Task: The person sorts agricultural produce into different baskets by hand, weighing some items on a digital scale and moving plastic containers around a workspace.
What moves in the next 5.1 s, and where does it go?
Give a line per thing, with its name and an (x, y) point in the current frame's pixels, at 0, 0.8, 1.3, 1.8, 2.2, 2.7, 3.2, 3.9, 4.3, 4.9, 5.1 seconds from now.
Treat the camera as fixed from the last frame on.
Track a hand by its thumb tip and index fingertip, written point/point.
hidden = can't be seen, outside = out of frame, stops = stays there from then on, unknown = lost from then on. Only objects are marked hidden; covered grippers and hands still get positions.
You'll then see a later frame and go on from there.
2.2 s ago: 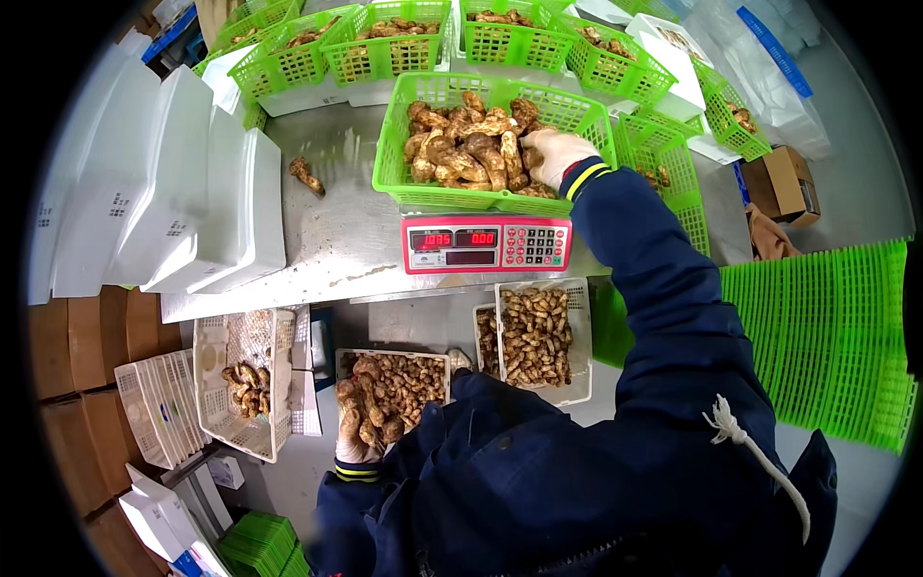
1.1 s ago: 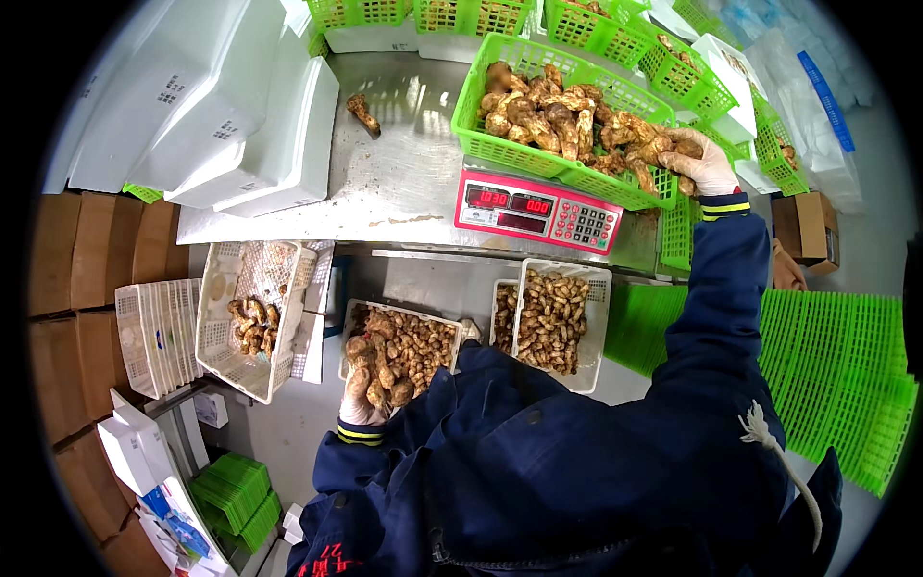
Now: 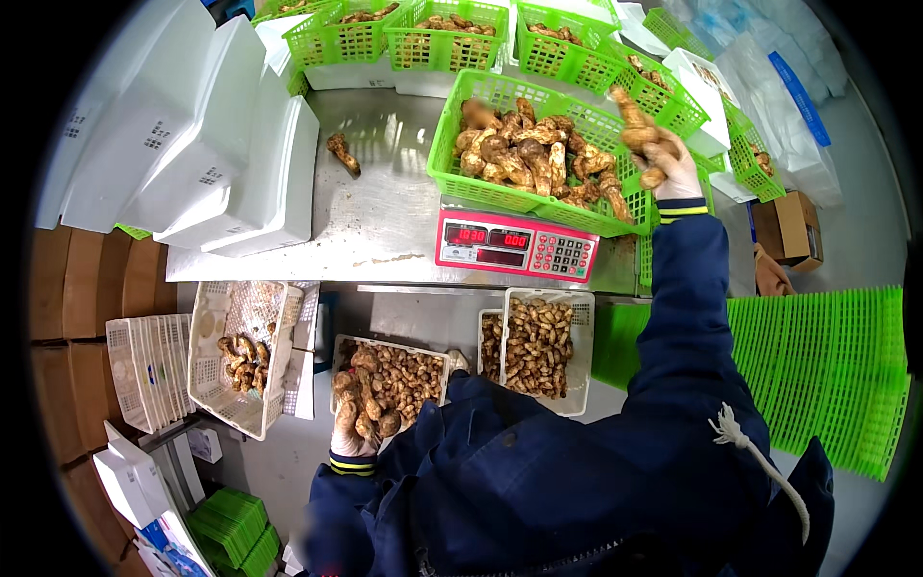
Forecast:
bunch of large brown mushrooms: (363, 404) (371, 391) (368, 395) (369, 397) (352, 399) (327, 420) (253, 455) (234, 410) (222, 413) hidden hidden
handful of brown mushrooms: (642, 137) (602, 141) (619, 134) (631, 144) (626, 128) (354, 318) (276, 343) (232, 369) hidden hidden hidden
few long brown mushrooms: hidden hidden hidden hidden hidden hidden hidden hidden (251, 386) (383, 339) (529, 266)
left hand: (349, 402)/(356, 372) (356, 397)/(362, 367) (352, 403)/(359, 373) (353, 409)/(361, 374) (326, 406)/(348, 376) (311, 423)/(314, 394) (243, 458)/(248, 438) (217, 416)/(223, 406) (206, 418)/(208, 402) (352, 362)/(348, 334) (407, 343)/(392, 303)
right hand: (648, 147)/(649, 127) (622, 163)/(602, 148) (626, 147)/(620, 124) (637, 153)/(631, 127) (631, 135)/(627, 116) (352, 318)/(340, 304) (268, 334)/(273, 338) (235, 385)/(232, 392) (238, 382)/(238, 376) (385, 361)/(387, 311) (517, 286)/(529, 243)

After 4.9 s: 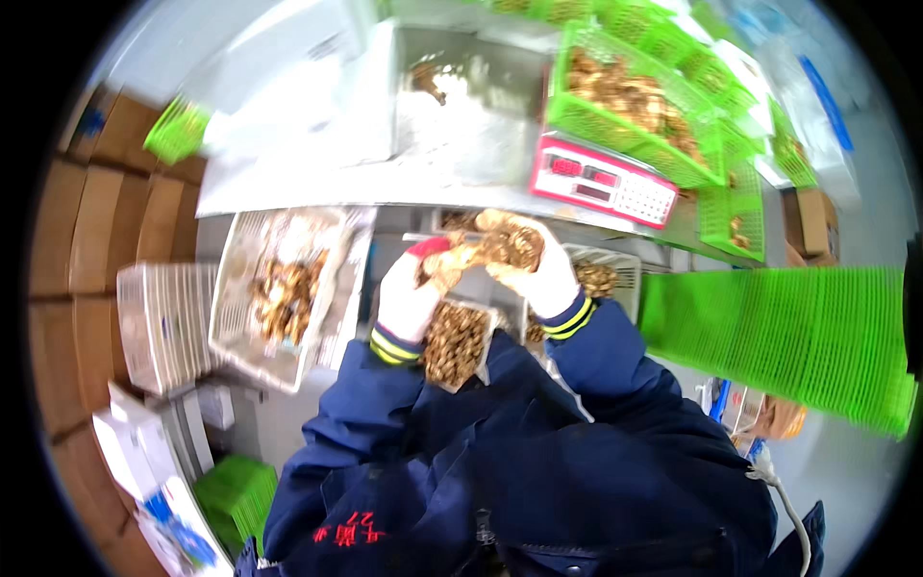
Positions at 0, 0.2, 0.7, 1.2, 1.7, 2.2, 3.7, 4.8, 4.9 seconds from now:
few long brown mushrooms: (493, 250) (648, 187) (610, 230) (533, 250) (505, 258) (513, 250) (478, 273) stops
pair of thick brown mushrooms: hidden hidden hidden hidden (614, 77) (683, 82) (705, 104) (708, 94) (710, 97)
left hand: (455, 273)/(449, 245) (518, 257)/(501, 216) (601, 270)/(581, 217) (547, 254)/(537, 233) (521, 261)/(512, 241) (526, 257)/(521, 238) (492, 277)/(487, 258) stops
right hand: (494, 274)/(499, 221) (640, 202)/(648, 168) (614, 242)/(618, 177) (663, 85)/(659, 71) (612, 65)/(625, 72) (702, 82)/(697, 91) (717, 107)/(710, 98) (714, 95)/(698, 73) (716, 98)/(700, 76)

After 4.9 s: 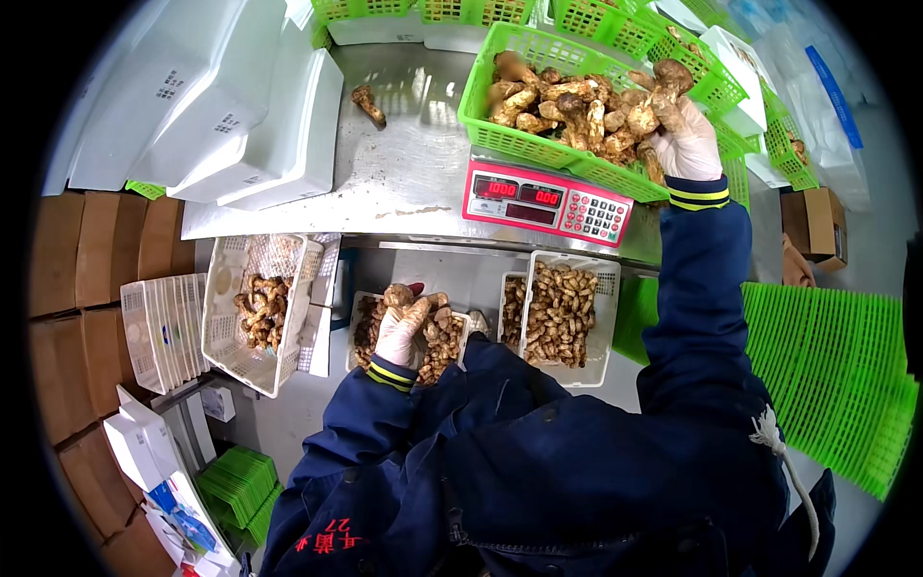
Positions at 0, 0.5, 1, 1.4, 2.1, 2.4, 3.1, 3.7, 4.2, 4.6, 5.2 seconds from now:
green plastic basket of large mushrooms: (568, 113) (568, 113) (568, 113) (568, 113) (568, 113) (568, 113) (568, 113) (568, 113) outside (461, 11) (680, 322)
white foam box: (136, 447) (136, 447) (136, 447) (136, 447) (136, 447) (136, 447) (135, 448) (124, 436) (158, 382) (187, 301) (500, 220)
few long brown mushrooms: (410, 301) (407, 292) (265, 338) hidden hidden hidden hidden hidden hidden hidden hidden
pair of thick brown mushrooms: (659, 97) (427, 292) (266, 338) hidden hidden hidden hidden hidden hidden hidden hidden
left hand: (420, 306)/(421, 287) (398, 301)/(402, 276) (263, 323)/(275, 314) (270, 350)/(277, 346) (315, 483)/(314, 482) (225, 506)/(221, 506) (154, 457)/(141, 461) (152, 455)/(138, 464) (187, 419)/(171, 422) (216, 359)/(190, 346) (452, 318)/(449, 279)
right hand: (665, 98)/(649, 71) (431, 310)/(423, 272) (442, 332)/(437, 312) (425, 317)/(417, 291) (298, 400)/(319, 405) (280, 459)/(271, 447) (299, 379)/(302, 366) (287, 118)/(295, 137) outside (461, 58)/(466, 53) (692, 402)/(695, 384)

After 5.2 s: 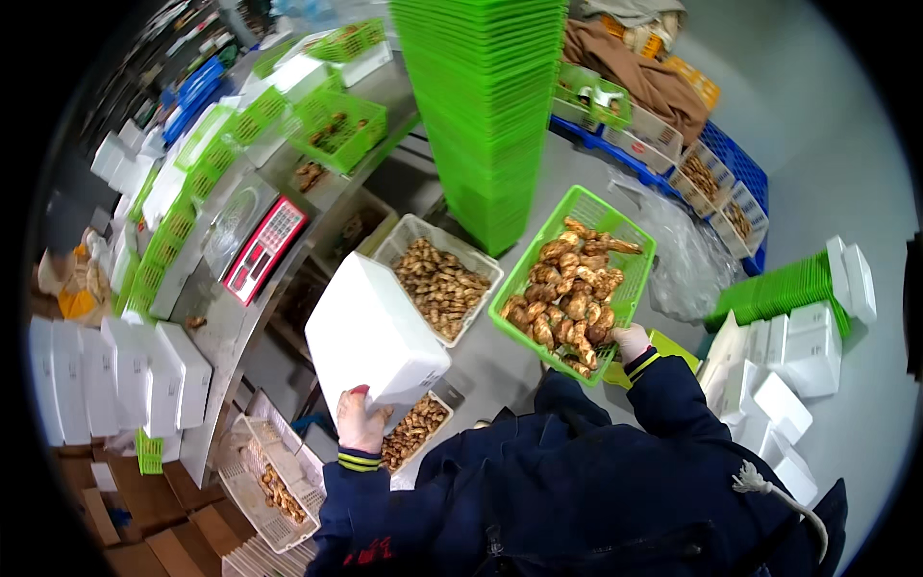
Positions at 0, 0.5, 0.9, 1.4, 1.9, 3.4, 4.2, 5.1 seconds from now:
green plastic basket of large mushrooms: (574, 286) (694, 258) (681, 190) (670, 167) (655, 148) (650, 130) (603, 146) hidden
white foam box: (375, 339) (587, 209) (584, 137) (480, 99) (409, 171) (511, 232) (511, 232) hidden
left hand: (388, 410)/(368, 391) (621, 231)/(608, 214) (624, 138)/(611, 123) (550, 102)/(540, 89) (493, 156)/(483, 150) (666, 197)/(644, 223) (650, 210)/(630, 229) (742, 350)/(732, 336)
right hand: (606, 334)/(599, 321) (712, 292)/(708, 283) (703, 210)/(699, 206) (698, 190)/(693, 186) (688, 167)/(691, 171) (639, 170)/(627, 181) (474, 64)/(475, 69) (677, 267)/(679, 262)

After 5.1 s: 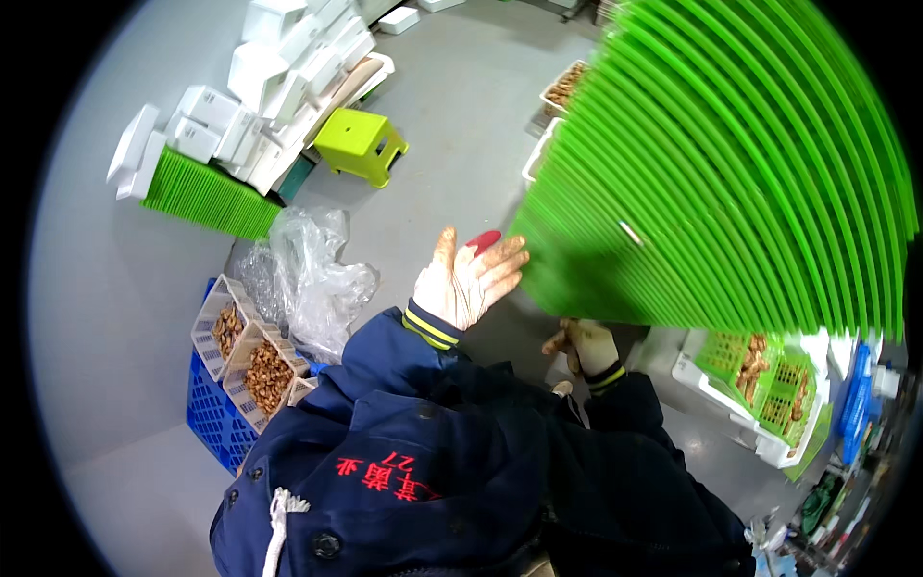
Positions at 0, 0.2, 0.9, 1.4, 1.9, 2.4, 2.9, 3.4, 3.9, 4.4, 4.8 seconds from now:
white crate full of small mushrooms: (568, 87) (568, 87) (568, 87) (568, 87) (568, 87) (568, 87) (568, 87) (582, 117) (582, 111) (625, 74) (651, 51)
left hand: (449, 232)/(500, 236) (372, 193)/(437, 185) (379, 36)/(415, 45) outside (572, 21)/(573, 30) (604, 14)/(602, 19) (589, 46)/(586, 47) (591, 84)/(590, 82) (582, 81)/(575, 82) (612, 44)/(607, 42) (654, 18)/(649, 17)
right hand: (568, 323)/(555, 338) (494, 212)/(480, 204) (403, 52)/(406, 46) outside (584, 16)/(572, 13) (648, 58)/(641, 56) (619, 98)/(611, 102) (577, 143)/(569, 153) (605, 139)/(600, 144) (664, 113)/(660, 115) (670, 99)/(668, 103)

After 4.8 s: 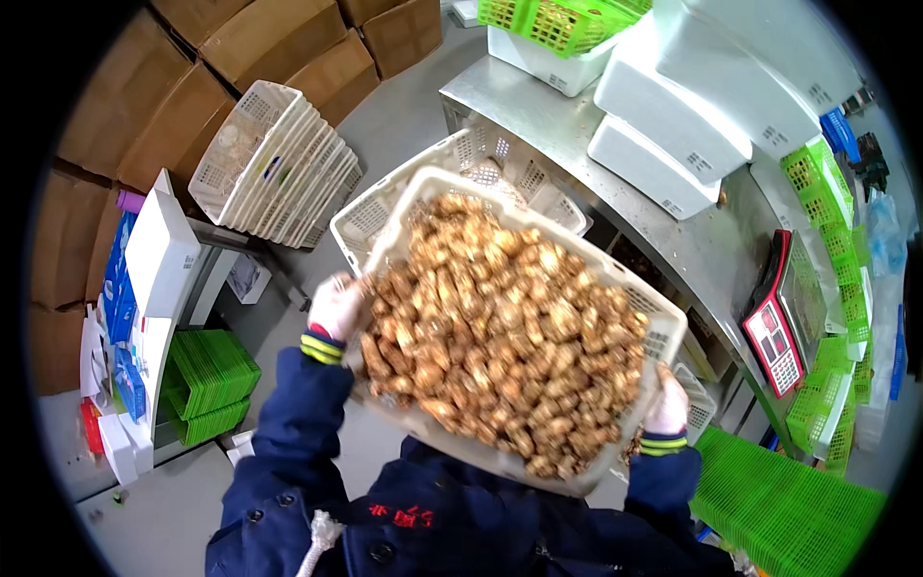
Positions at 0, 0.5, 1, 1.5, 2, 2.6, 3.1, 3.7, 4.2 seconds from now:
white crate full of small mushrooms: (508, 329) (514, 307) (504, 310) stops
handful of small brown mushrooms: hidden hidden hidden (610, 342) (579, 440) (574, 456) (563, 439) (557, 455) (539, 468)
left hand: (371, 278)/(370, 291) (376, 188)/(368, 199) (412, 274)/(399, 257) (576, 447)/(575, 432) (549, 430)/(573, 412) (558, 441)/(565, 415) (541, 430)/(549, 402) (528, 438)/(554, 410) (517, 455)/(539, 435)
right hand: (672, 373)/(665, 365) (653, 375)/(645, 373) (621, 349)/(633, 324) (636, 336)/(608, 311) (580, 408)/(577, 367) (588, 342)/(588, 307) (538, 340)/(517, 309) (574, 349)/(577, 304) (562, 370)/(561, 325)

